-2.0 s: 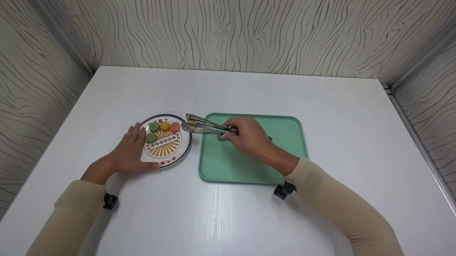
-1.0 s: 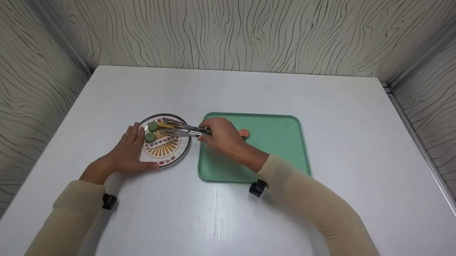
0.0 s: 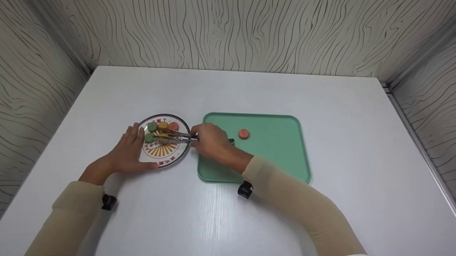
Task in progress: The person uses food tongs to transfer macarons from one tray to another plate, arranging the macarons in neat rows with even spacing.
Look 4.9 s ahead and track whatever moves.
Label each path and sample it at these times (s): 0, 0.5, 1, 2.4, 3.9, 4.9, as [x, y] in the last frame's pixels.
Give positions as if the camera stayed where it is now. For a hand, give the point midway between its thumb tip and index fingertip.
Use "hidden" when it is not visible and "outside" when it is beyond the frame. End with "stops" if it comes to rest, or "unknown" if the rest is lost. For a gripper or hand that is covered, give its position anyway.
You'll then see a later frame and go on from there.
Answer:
metal food tongs: [188, 137] [187, 137] [186, 137] [189, 135] [208, 128] [236, 128]
right hand: [196, 146] [195, 146] [195, 146] [196, 143] [215, 137] [241, 138]

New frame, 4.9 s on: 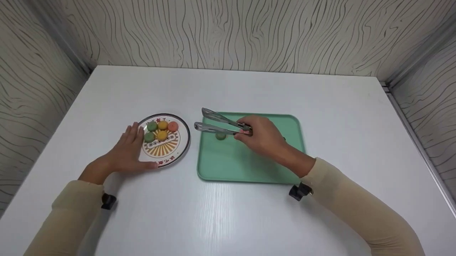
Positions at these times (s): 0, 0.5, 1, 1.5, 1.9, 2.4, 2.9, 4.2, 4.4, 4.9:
metal food tongs: [236, 128] [245, 131] [255, 134] [265, 137] [268, 138] [269, 139] [268, 141] [267, 141] stops
right hand: [240, 138] [251, 140] [260, 143] [269, 145] [273, 146] [273, 148] [272, 150] [271, 150] [270, 150] [269, 147]

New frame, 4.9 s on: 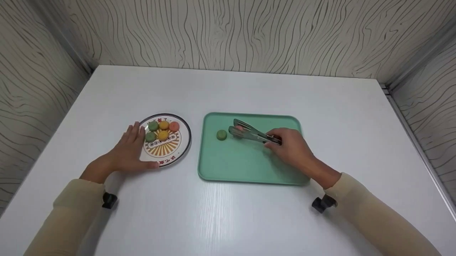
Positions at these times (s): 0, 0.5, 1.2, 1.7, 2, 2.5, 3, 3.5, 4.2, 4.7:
metal food tongs: [266, 139] [261, 134] [248, 130] [238, 129] [230, 128] [218, 129] [207, 131] [199, 134] stops
pink macaron: [239, 129] [232, 124] [218, 122] [208, 121] [200, 121] [187, 123] [178, 127] [174, 132] stops
right hand: [270, 147] [264, 144] [252, 139] [241, 138] [234, 138] [221, 139] [211, 142] [207, 144] stops

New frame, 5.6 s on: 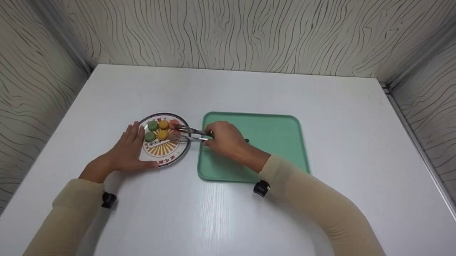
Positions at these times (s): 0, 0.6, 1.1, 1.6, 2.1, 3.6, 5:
metal food tongs: [202, 136] [208, 133] [215, 130] [228, 129] [238, 133] [245, 140] [245, 141]
right hand: [210, 145] [215, 142] [221, 139] [232, 139] [244, 143] [250, 149] [249, 151]

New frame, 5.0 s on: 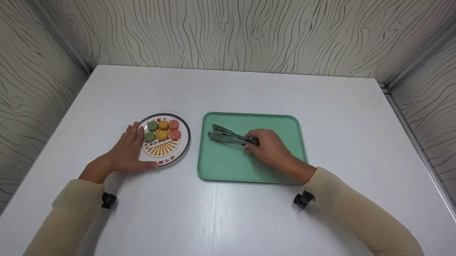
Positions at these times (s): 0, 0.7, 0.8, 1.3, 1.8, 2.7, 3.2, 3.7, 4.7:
metal food tongs: [244, 141] [242, 138] [241, 138] [231, 136] [219, 135] [199, 143] stops
green macaron: [217, 134] [215, 131] [213, 130] [203, 129] [191, 131] [173, 141] stops
right hand: [248, 150] [246, 147] [245, 147] [236, 146] [224, 146] [207, 153] stops

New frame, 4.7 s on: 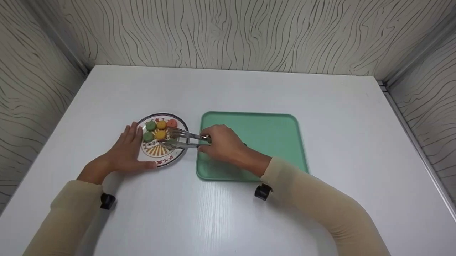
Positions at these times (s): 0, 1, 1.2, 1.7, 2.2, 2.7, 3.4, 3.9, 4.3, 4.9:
metal food tongs: [198, 142] [220, 130] [227, 130] [242, 130] [258, 131] [276, 132] [299, 133] [315, 134] [320, 136] [335, 143]
right hand: [206, 150] [225, 140] [231, 139] [247, 138] [261, 139] [280, 140] [302, 142] [319, 142] [324, 144] [335, 143]

